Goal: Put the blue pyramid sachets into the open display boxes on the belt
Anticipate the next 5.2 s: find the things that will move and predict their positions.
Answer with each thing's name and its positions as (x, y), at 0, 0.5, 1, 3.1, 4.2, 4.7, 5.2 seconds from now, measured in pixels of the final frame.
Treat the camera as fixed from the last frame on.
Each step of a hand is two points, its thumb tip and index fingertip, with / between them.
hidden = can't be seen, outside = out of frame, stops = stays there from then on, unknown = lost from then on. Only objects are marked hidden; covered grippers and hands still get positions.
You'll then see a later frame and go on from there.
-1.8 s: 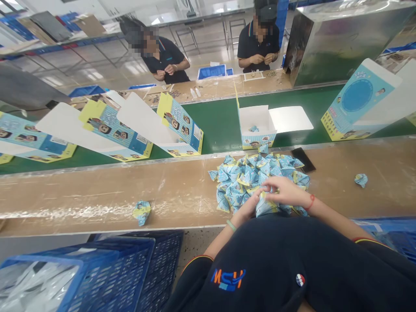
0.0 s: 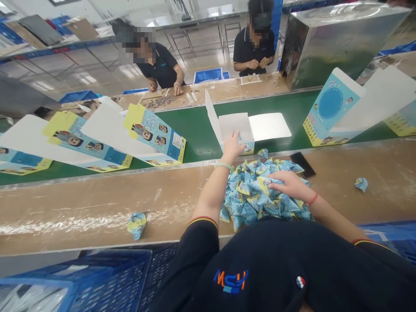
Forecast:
open blue and yellow display box: (235, 134) (227, 141) (224, 136) (206, 133) stops
blue pyramid sachet: hidden hidden hidden hidden (297, 172) (293, 142) (282, 142)
left hand: (242, 146)/(239, 133) (237, 168)/(238, 162) (233, 160)/(231, 152) (238, 204)/(237, 201) unknown
right hand: (270, 182)/(271, 185) (274, 184)/(272, 187) (262, 182)/(260, 173) (247, 171)/(254, 171) (301, 171)/(298, 177) (301, 147)/(298, 148) (281, 179)/(283, 176)

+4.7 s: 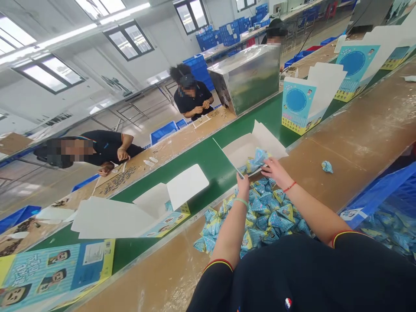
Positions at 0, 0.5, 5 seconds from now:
blue pyramid sachet: (258, 159) (250, 164) hidden
right hand: (265, 162)/(265, 164) (267, 199)/(267, 194) (292, 255)/(294, 257)

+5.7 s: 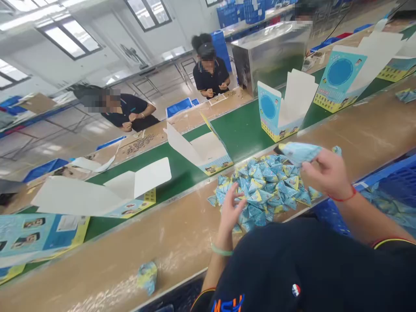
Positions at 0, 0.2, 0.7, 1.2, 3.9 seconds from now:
open blue and yellow display box: (208, 153) (208, 153) (208, 153) (208, 153) (168, 162)
blue pyramid sachet: (298, 153) (281, 154) (265, 171) hidden hidden
left hand: (247, 199)/(240, 184) (217, 197)/(215, 193) (245, 191)/(240, 189) (250, 179)/(242, 169) (194, 167)/(194, 168)
right hand: (295, 167)/(299, 175) (296, 154)/(302, 164) (270, 172)/(274, 176) (271, 179)/(265, 175) (273, 161)/(272, 162)

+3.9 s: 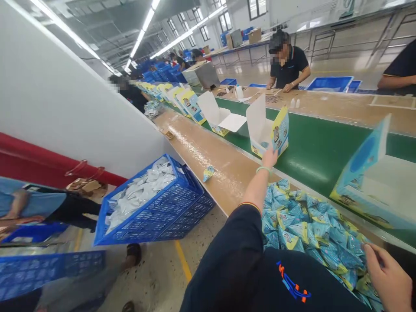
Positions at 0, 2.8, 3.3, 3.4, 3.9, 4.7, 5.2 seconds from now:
open blue and yellow display box: (268, 134) (260, 128) stops
bunch of blue pyramid sachets: hidden (369, 284) outside outside outside outside outside
right hand: (363, 248)/(357, 243) (364, 280)/(371, 279) outside outside outside outside outside

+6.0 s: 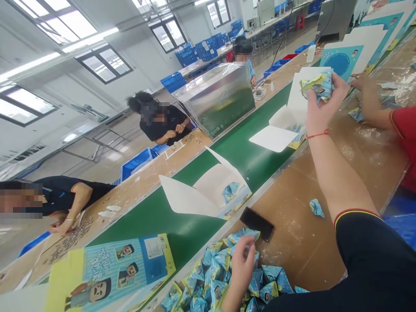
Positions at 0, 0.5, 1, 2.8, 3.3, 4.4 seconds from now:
open blue and yellow display box: (289, 126) (288, 129) (277, 135) (272, 159) stops
bunch of blue pyramid sachets: (317, 84) (349, 116) (304, 121) hidden hidden hidden
left hand: (254, 241)/(257, 235) (270, 159)/(271, 155) (271, 178)/(274, 173) outside outside outside
right hand: (307, 91)/(330, 75) (337, 125)/(361, 107) (298, 126)/(309, 114) outside outside outside/(347, 311)

